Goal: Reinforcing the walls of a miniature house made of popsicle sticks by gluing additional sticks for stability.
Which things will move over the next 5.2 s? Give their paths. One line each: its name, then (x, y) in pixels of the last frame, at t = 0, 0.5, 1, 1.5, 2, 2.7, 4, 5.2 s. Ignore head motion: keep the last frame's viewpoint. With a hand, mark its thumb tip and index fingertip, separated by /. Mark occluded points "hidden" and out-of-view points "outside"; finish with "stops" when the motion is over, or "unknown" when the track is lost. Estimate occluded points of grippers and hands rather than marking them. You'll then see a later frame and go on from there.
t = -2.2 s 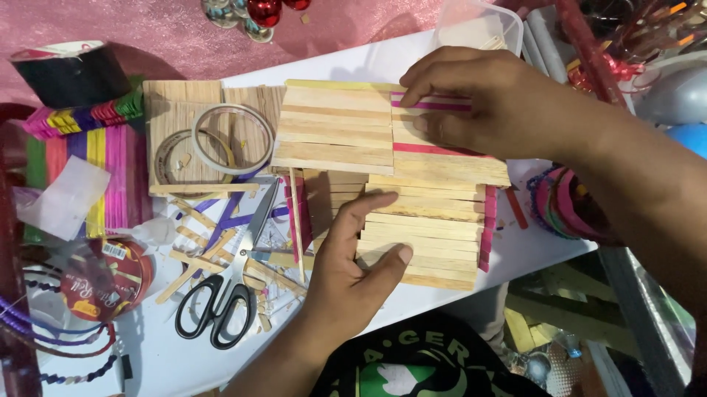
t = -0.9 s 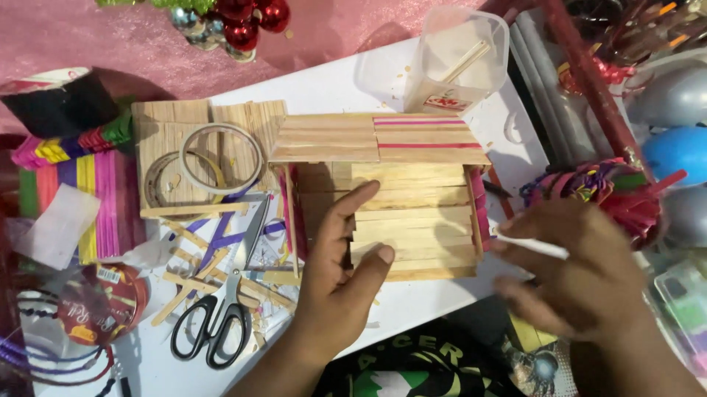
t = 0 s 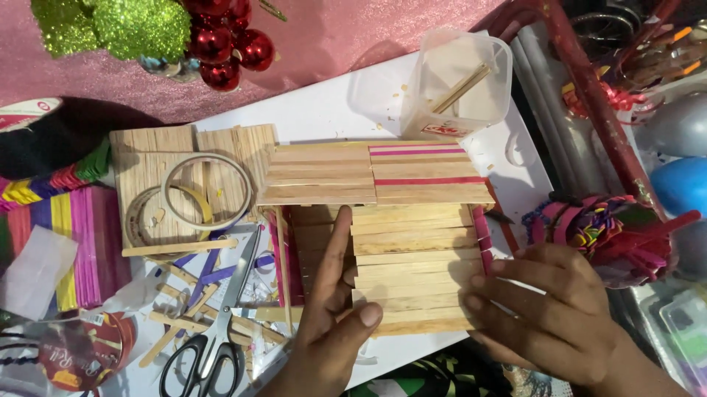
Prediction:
plain popsicle stick wall panel: (415, 268) (417, 260) (421, 260) (422, 264) (426, 265) (427, 264) (430, 263) (428, 302)
left hand: (376, 303)/(346, 213) (377, 293)/(347, 211) (368, 279)/(351, 209) (354, 268)/(352, 216) (357, 269)/(356, 223) (353, 268)/(364, 228) (355, 270)/(369, 232) (395, 315)/(406, 286)
right hand: (470, 318)/(470, 299) (472, 315)/(470, 295) (485, 331)/(487, 286) (471, 308)/(476, 287) (478, 323)/(472, 284) (490, 324)/(480, 278) (488, 327)/(487, 290) (564, 358)/(521, 291)

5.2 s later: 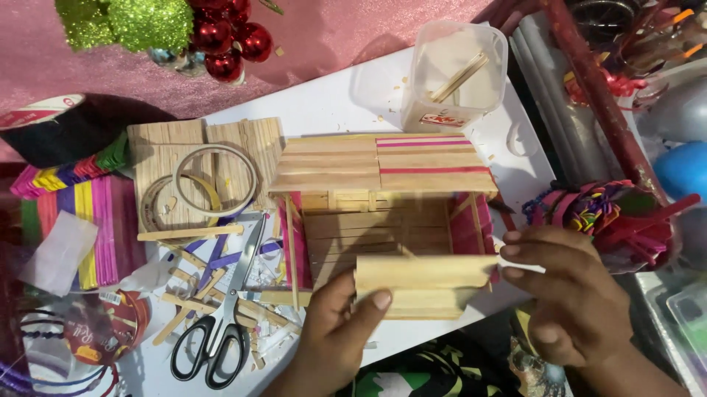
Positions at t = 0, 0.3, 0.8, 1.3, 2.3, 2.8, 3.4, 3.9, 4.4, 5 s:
popsicle stick house with pink side walls: (384, 218) (384, 218) (384, 218) (384, 218) (351, 234) (339, 220) (347, 244) (367, 230) (377, 227) (379, 224)
plain popsicle stick wall panel: (420, 285) (422, 392) (289, 388) (296, 362) outside (166, 359) (234, 207) (315, 135) (315, 106) (194, 165)
left hand: (386, 296)/(400, 271) (374, 379)/(402, 361) (250, 386)/(263, 330) (252, 359)/(263, 292) outside/(194, 369) (75, 384)/(149, 259) (174, 178)/(221, 148) (262, 106)/(287, 79) (261, 88)/(277, 80) (87, 176)/(134, 117)
right hand: (546, 335)/(510, 273) (528, 292)/(531, 237) (473, 266)/(508, 175) (464, 259)/(480, 175) outside/(544, 221) (501, 319)/(507, 294) outside/(401, 395) (386, 366)/(390, 361) (379, 365)/(378, 344) (357, 346)/(357, 323)

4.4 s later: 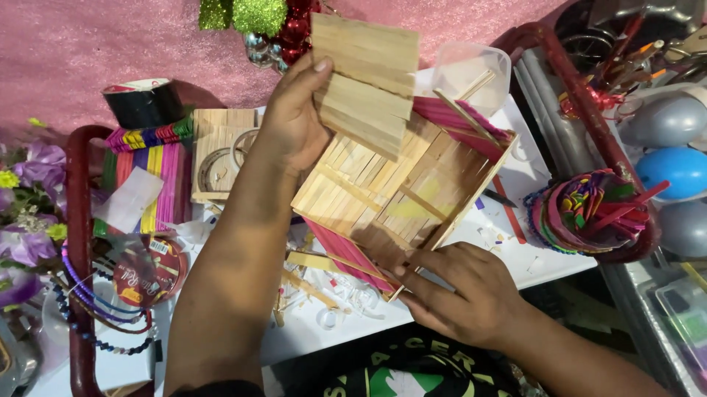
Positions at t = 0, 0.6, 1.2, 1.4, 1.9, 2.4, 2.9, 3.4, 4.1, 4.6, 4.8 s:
popsicle stick house with pink side walls: (402, 193) (405, 188) (407, 186) (412, 186) (389, 221) (389, 221) (389, 221) (389, 221) (384, 212) (384, 206) (386, 200)
plain popsicle stick wall panel: (365, 84) (290, 95) (301, 207) (303, 185) (335, 164) (366, 159) (360, 151) (390, 121) (365, 162) (369, 164) (376, 172)
left hand: (328, 65)/(338, 63) (229, 86)/(258, 58) (246, 216)/(253, 168) (264, 222)/(250, 187) (301, 193)/(285, 171) (291, 187)/(298, 193) (302, 184)/(303, 198) (268, 181)/(260, 149) (290, 165)/(289, 128) (297, 170)/(287, 127) (305, 183)/(292, 132)
right hand: (399, 297)/(402, 273) (382, 280)/(385, 254) (356, 263)/(371, 242) (364, 261)/(371, 252) (457, 180)/(439, 129) (417, 150)/(407, 154) (413, 129)/(407, 46) (430, 89)/(436, 26) (392, 131)/(368, 95) (398, 132)/(385, 106) (404, 139)/(393, 114)

